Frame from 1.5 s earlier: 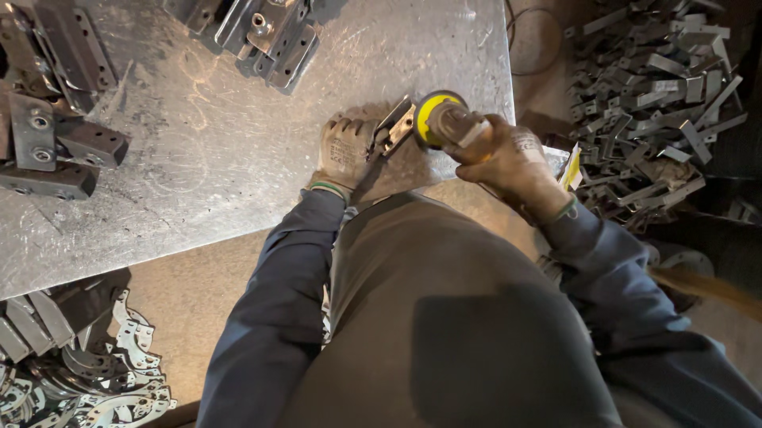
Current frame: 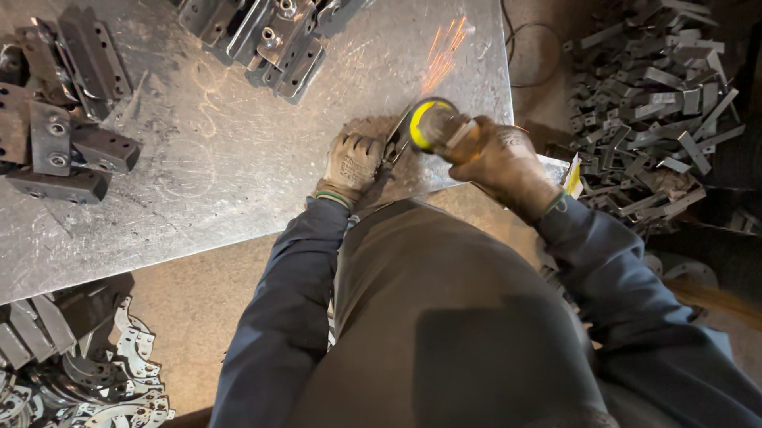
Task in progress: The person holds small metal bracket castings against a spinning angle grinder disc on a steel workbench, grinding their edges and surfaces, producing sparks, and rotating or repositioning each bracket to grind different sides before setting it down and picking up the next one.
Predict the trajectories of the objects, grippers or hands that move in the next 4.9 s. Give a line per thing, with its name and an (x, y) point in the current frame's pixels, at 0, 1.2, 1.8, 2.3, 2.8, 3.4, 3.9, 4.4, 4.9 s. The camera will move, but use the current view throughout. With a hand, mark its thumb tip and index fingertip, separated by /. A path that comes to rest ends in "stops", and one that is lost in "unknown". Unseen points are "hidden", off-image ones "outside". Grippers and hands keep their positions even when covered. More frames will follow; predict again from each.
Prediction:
angle grinder with yellow disc: (458, 139) (691, 131) (733, 147) outside (756, 147) (709, 72) (659, 70) (631, 66) (601, 81)
bent steel bracket with holes: (396, 138) (546, 118) (571, 123) (604, 116) (575, 121) (596, 78) (570, 75) (563, 63) (536, 76)
left hand: (386, 160)/(381, 137) (526, 131)/(524, 102) (554, 118)/(546, 116) (597, 113)/(579, 108) (552, 136)/(552, 110) (585, 89)/(563, 64) (559, 83)/(547, 73) (566, 84)/(542, 64) (546, 104)/(529, 92)
right hand: (453, 174)/(469, 125) (668, 160)/(674, 119) (709, 172)/(716, 130) (744, 171)/(753, 139) (725, 168)/(731, 139) (703, 104)/(702, 57) (660, 99)/(665, 48) (637, 96)/(640, 51) (611, 111)/(615, 70)

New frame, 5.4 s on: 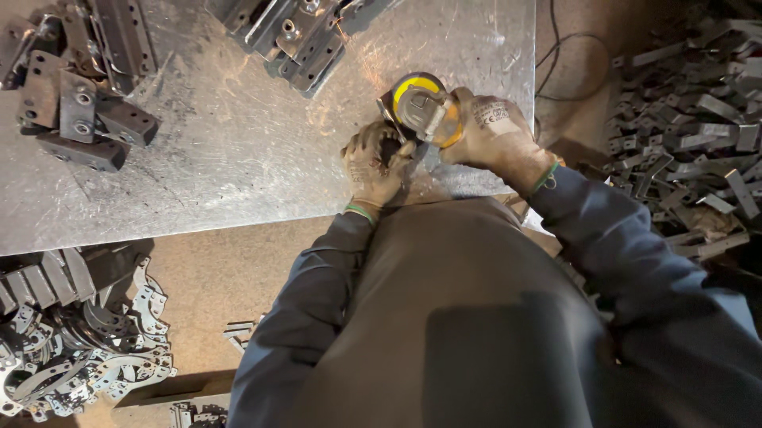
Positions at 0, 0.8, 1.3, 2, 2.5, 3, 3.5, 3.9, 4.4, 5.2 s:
angle grinder with yellow disc: (436, 117) (428, 74) (438, 89) (513, 139) (568, 160) (531, 150) (538, 154) (510, 148) (516, 116) (695, 207)
bent steel bracket with holes: (395, 127) (393, 124) (409, 118) (447, 122) (464, 138) (452, 140) (447, 140) (447, 138) (459, 137) (522, 164)
left hand: (412, 146)/(390, 130) (405, 152)/(377, 132) (406, 121)/(393, 108) (436, 125)/(425, 118) (450, 139)/(437, 135) (439, 140)/(425, 138) (435, 138)/(421, 135) (437, 139)/(424, 133) (445, 134)/(432, 126) (515, 160)/(508, 151)
right hand: (445, 152)/(461, 104) (426, 116)/(451, 56) (446, 128)/(466, 74) (518, 177)/(531, 130) (561, 204)/(580, 158) (525, 191)/(550, 138) (530, 197)/(554, 142) (514, 186)/(533, 138) (515, 161)/(543, 98) (671, 242)/(677, 198)

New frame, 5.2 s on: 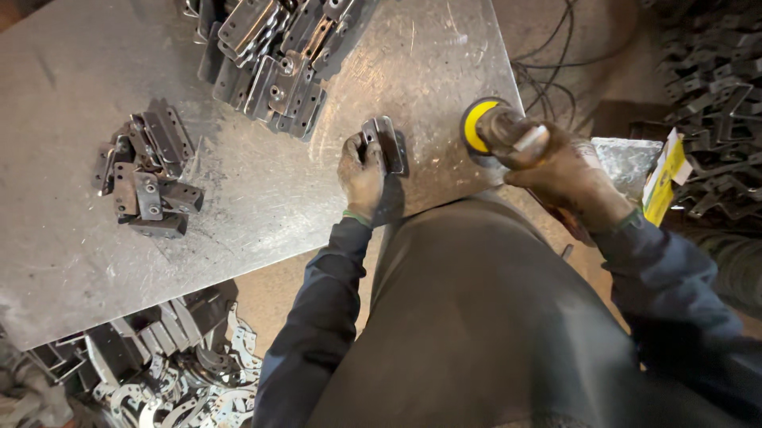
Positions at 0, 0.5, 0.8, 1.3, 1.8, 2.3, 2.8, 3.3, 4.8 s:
angle grinder with yellow disc: (522, 140) (587, 156) (608, 162) (597, 171) (593, 162) (600, 140) (597, 149) (529, 173) (558, 168)
bent steel bracket with holes: (382, 145) (441, 174) (476, 173) (497, 186) (486, 166) (494, 146) (440, 156) (414, 184) (427, 174)
left hand: (373, 144)/(367, 138) (434, 169)/(434, 153) (466, 170)/(462, 152) (483, 193)/(490, 161) (471, 183)/(473, 153) (481, 163)/(483, 137) (438, 154)/(421, 141) (400, 184)/(401, 176) (413, 183)/(412, 167)
right hand: (506, 178)/(511, 136) (564, 186)/(566, 148) (583, 199)/(575, 155) (591, 211)/(581, 158) (578, 202)/(567, 156) (586, 180)/(578, 135) (575, 186)/(574, 139) (509, 206)/(510, 164) (537, 196)/(552, 156)

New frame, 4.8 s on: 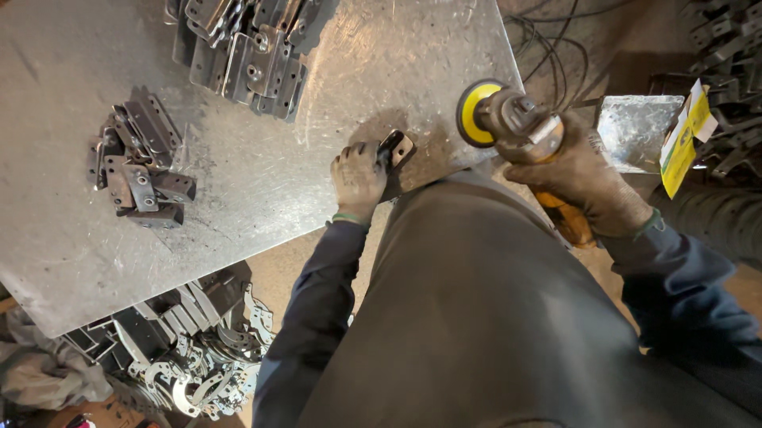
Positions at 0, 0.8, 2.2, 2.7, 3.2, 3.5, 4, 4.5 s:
angle grinder with yellow disc: (532, 138) (532, 143) (535, 168) (500, 212) (479, 203) (479, 201) (503, 190) (491, 196)
bent steel bracket with holes: (394, 151) (432, 154) (381, 167) (377, 200) (407, 211) (377, 196) (343, 218) (361, 212)
left hand: (379, 162)/(376, 144) (415, 173)/(416, 143) (378, 170)/(363, 162) (364, 192)/(358, 198) (401, 222)/(396, 214) (370, 201)/(369, 200) (306, 208)/(353, 177) (359, 222)/(361, 201)
right hand: (507, 174)/(527, 124) (514, 187)/(504, 141) (516, 209)/(508, 166) (480, 253)/(478, 204) (470, 251)/(475, 187) (467, 243)/(469, 189) (480, 232)/(475, 195) (470, 233)/(470, 194)

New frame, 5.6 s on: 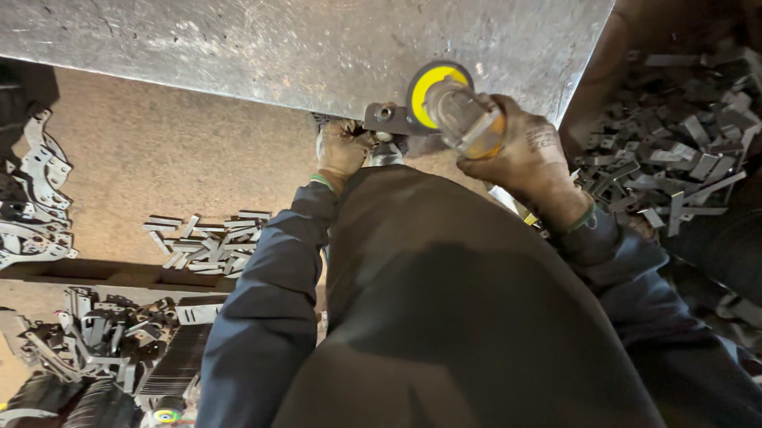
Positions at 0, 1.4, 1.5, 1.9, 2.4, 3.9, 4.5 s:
angle grinder with yellow disc: (472, 124) (390, 147) (390, 146) (389, 145) (426, 166) (632, 140) (656, 151)
bent steel bracket with holes: (398, 119) (375, 148) (372, 150) (371, 149) (376, 148) (526, 153) (544, 153)
left hand: (371, 134)/(372, 130) (358, 163)/(349, 155) (354, 165)/(346, 154) (351, 165)/(348, 157) (356, 163)/(350, 149) (516, 150)/(529, 137) (542, 167)/(546, 146)
right hand: (461, 165)/(485, 97) (389, 188)/(405, 120) (390, 188)/(406, 123) (389, 189)/(406, 124) (421, 209)/(439, 145) (608, 183)/(632, 112) (628, 191)/(640, 128)

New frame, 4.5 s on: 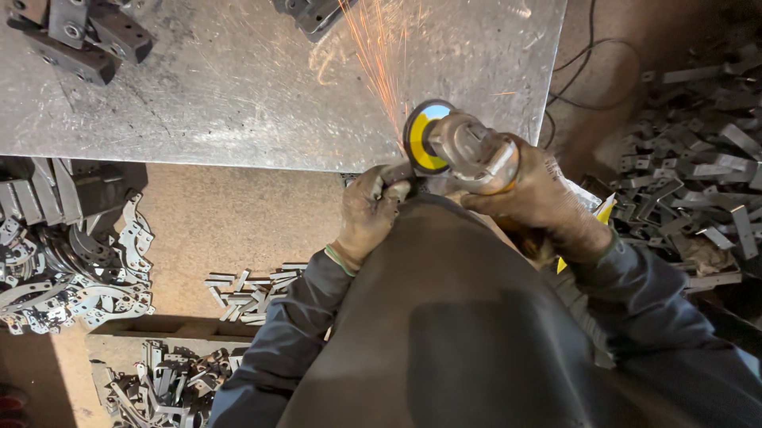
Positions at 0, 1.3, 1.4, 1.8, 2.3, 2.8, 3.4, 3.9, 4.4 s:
angle grinder with yellow disc: (486, 162) (502, 152) (505, 156) (509, 157) (508, 160) (519, 157) (534, 162) (539, 172) (549, 174)
bent steel bracket with holes: (399, 176) (441, 169) (435, 171) (439, 173) (438, 173) (443, 168) (422, 159) (469, 187) (477, 199)
left hand: (400, 189)/(400, 170) (421, 162)/(433, 149) (412, 156)/(437, 155) (423, 166)/(448, 170) (423, 172)/(438, 160) (424, 160)/(446, 156) (416, 171)/(414, 156) (451, 211)/(463, 185) (457, 221)/(471, 201)
right hand: (463, 202)/(473, 143) (489, 192)/(513, 122) (491, 193)/(514, 124) (494, 196)/(519, 126) (497, 200)/(522, 127) (507, 194)/(529, 125) (520, 202)/(530, 147) (525, 215)/(520, 167) (531, 214)/(521, 175)

